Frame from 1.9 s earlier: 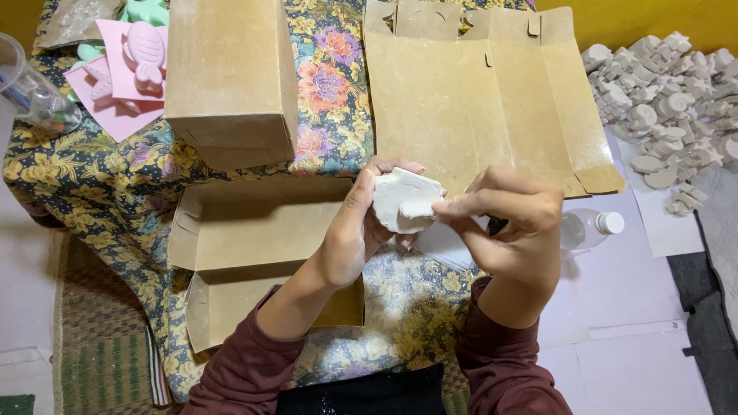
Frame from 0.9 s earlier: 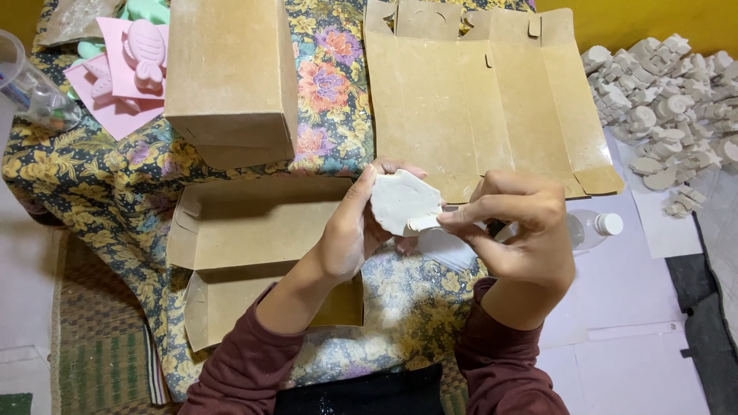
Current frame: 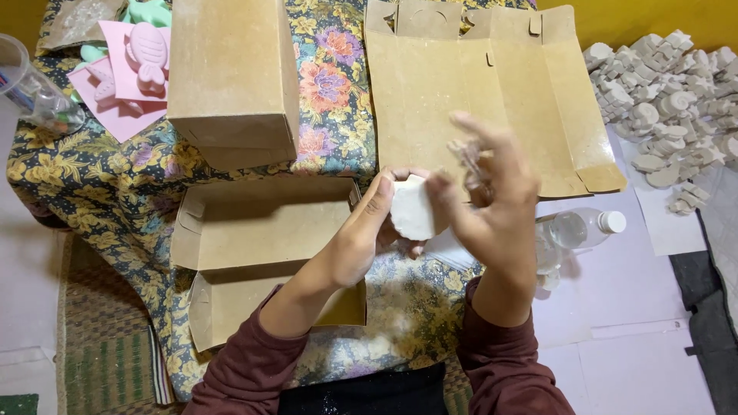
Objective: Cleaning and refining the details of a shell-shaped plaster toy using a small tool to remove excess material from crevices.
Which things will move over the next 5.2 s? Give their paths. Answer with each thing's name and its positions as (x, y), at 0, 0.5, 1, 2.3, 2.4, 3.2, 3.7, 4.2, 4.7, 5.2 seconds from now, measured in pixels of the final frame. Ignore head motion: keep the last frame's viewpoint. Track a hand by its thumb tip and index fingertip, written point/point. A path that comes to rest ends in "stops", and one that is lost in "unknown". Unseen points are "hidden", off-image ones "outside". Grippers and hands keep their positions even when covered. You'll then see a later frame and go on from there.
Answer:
white plaster shell: (415, 207) (415, 192) (413, 193) (411, 195) (414, 196) (409, 194) (406, 193) (413, 203) (422, 211) (410, 216)
small white scraping tool: (470, 164) (478, 196) (489, 189) (426, 223) (439, 197) (420, 219) (432, 191) (471, 189) (474, 208) (479, 214)
left hand: (388, 181)/(427, 186) (401, 190)/(417, 175) (420, 218)/(407, 180) (418, 216)/(406, 191) (425, 220)/(408, 193) (421, 219)/(400, 186) (423, 219)/(399, 186) (436, 219)/(419, 189) (381, 179)/(407, 168) (407, 189)/(430, 201)
right hand: (434, 170)/(454, 123) (429, 210)/(435, 170) (470, 210)/(492, 161) (434, 235)/(433, 230) (455, 221)/(460, 213) (433, 235)/(430, 226) (444, 212)/(446, 200) (461, 210)/(470, 135) (430, 213)/(434, 200) (437, 212)/(443, 179)

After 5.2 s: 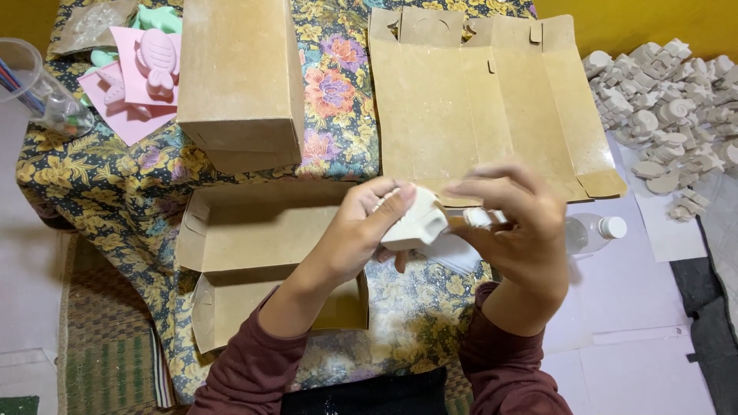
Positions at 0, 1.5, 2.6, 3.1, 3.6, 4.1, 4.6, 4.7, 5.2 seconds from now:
white plaster shell: (413, 219) (388, 206) (413, 193) (387, 199) (389, 206) (398, 206) (399, 211) (404, 209) (414, 224)
small white scraping tool: (481, 217) (429, 224) (464, 215) (452, 205) (401, 202) (394, 217) (414, 191) (404, 208) (430, 199)
left hand: (410, 192)/(432, 204) (400, 191)/(393, 175) (372, 187)/(373, 145) (359, 159)/(416, 167) (358, 167)/(419, 170) (366, 174)/(420, 174) (373, 173)/(431, 179) (374, 173)/(427, 178) (398, 180)/(449, 200)
right hand: (439, 215)/(445, 182) (426, 232)/(450, 232) (414, 204)/(434, 184) (466, 222)/(471, 205) (417, 215)/(419, 203) (408, 233)/(411, 218) (426, 210)/(436, 195) (418, 224)/(422, 207) (448, 199)/(448, 188)

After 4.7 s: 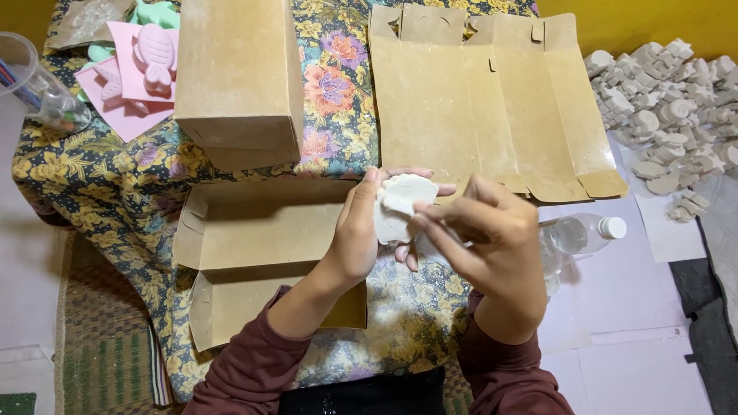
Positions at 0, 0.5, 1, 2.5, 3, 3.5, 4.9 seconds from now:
white plaster shell: (404, 207) (414, 223) (416, 226) (404, 212) (397, 207) (397, 207) (454, 227)
small white scraping tool: (404, 206) (430, 197) (423, 223) (411, 196) (405, 189) (399, 203) (502, 206)
left hand: (374, 170)/(428, 176) (398, 178)/(449, 198) (407, 182)/(450, 209) (371, 174)/(417, 181) (367, 169)/(410, 175) (367, 172)/(409, 173) (439, 217)/(446, 217)
right hand: (418, 223)/(421, 206) (448, 197)/(448, 187) (442, 216)/(439, 212) (431, 200)/(432, 197) (417, 198)/(421, 189) (411, 215)/(417, 207) (474, 218)/(488, 226)

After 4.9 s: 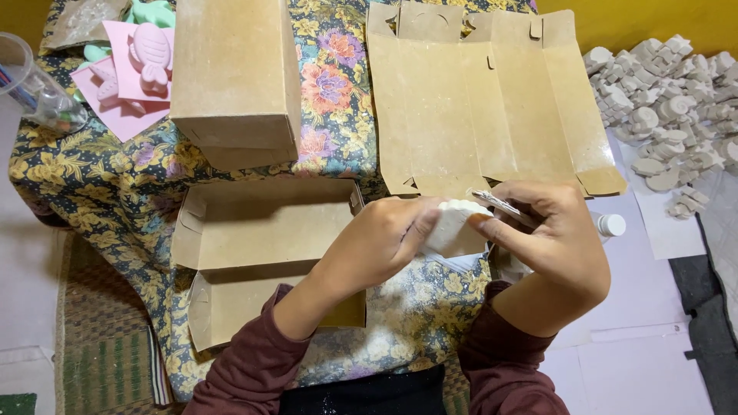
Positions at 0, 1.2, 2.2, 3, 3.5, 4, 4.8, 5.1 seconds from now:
white plaster shell: (453, 226) (418, 216) (412, 225) (420, 223) (429, 242) (441, 253) (424, 214) (421, 218)
small white scraping tool: (500, 205) (435, 229) (457, 239) (455, 219) (449, 217) (445, 195) (489, 228) (498, 190)
left hand: (438, 216)/(445, 216) (426, 238)/(437, 190) (415, 214)/(428, 223) (412, 217)/(432, 223) (426, 235)/(431, 245) (435, 254)/(454, 239) (418, 206)/(441, 201) (412, 228)/(419, 181)
right hand: (473, 217)/(487, 225) (458, 241)/(454, 231) (483, 221)/(475, 232) (475, 208)/(475, 217) (474, 206)/(469, 212) (467, 193)/(465, 196) (440, 263)/(447, 201) (501, 194)/(479, 191)

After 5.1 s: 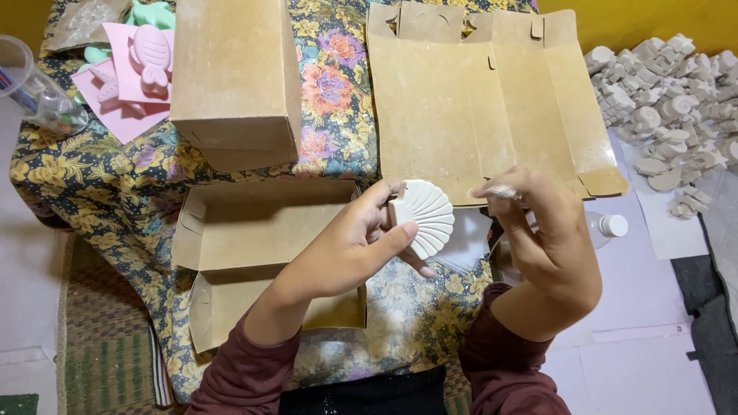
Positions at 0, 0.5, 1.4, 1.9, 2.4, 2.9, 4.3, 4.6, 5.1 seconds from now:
white plaster shell: (422, 219) (423, 224) (418, 227) (418, 225) (416, 223) (419, 224) (421, 214) (416, 235) (413, 243)
small white scraping tool: (499, 191) (440, 227) (438, 224) (466, 214) (460, 217) (440, 228) (474, 207) (468, 240) (479, 223)
left hand: (413, 229)/(419, 182) (418, 249)/(433, 197) (414, 253)/(430, 196) (414, 250)/(429, 190) (412, 248)/(426, 191) (414, 249)/(430, 192) (411, 211)/(435, 206) (412, 234)/(426, 228) (418, 247)/(415, 248)
right hand: (502, 195)/(480, 193) (458, 233)/(463, 222) (451, 225)/(458, 218) (476, 215)/(490, 215) (472, 217)/(483, 220) (455, 231)/(462, 226) (439, 245)/(450, 201) (475, 242)/(466, 233) (477, 224)/(479, 213)

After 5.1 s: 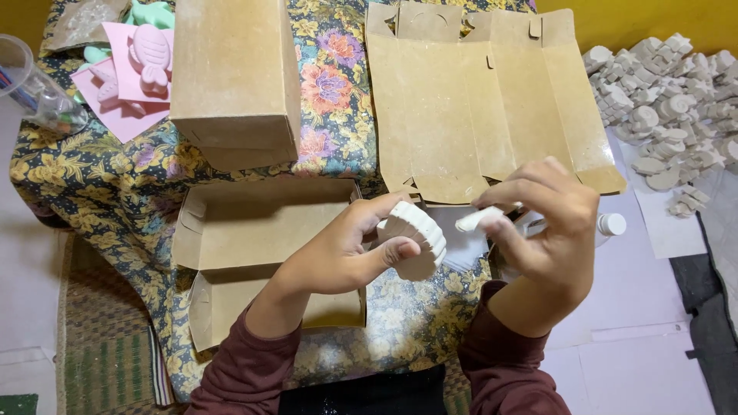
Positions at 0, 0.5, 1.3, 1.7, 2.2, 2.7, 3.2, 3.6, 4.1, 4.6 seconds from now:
white plaster shell: (413, 240) (414, 246) (416, 252) (422, 255) (414, 210) (407, 221) (415, 227) (415, 228) (416, 235) (418, 234)
small white scraping tool: (479, 219) (469, 232) (452, 231) (443, 237) (454, 189) (431, 237) (423, 233) (426, 248) (427, 226) (428, 243)
left hand: (418, 243)/(415, 244) (419, 252)/(422, 252) (411, 254)/(423, 256) (417, 261)/(421, 260) (390, 175)/(430, 197) (393, 179)/(445, 198) (405, 188)/(445, 209) (404, 187)/(445, 207) (409, 191)/(448, 215) (411, 191)/(452, 207)
right hand: (477, 220)/(479, 209) (472, 234)/(477, 223) (444, 236)/(462, 220) (432, 246)/(448, 225) (468, 209)/(467, 198) (458, 239)/(456, 232) (453, 229)/(456, 234) (462, 238)/(454, 246) (451, 221)/(470, 231) (451, 232)/(455, 243)

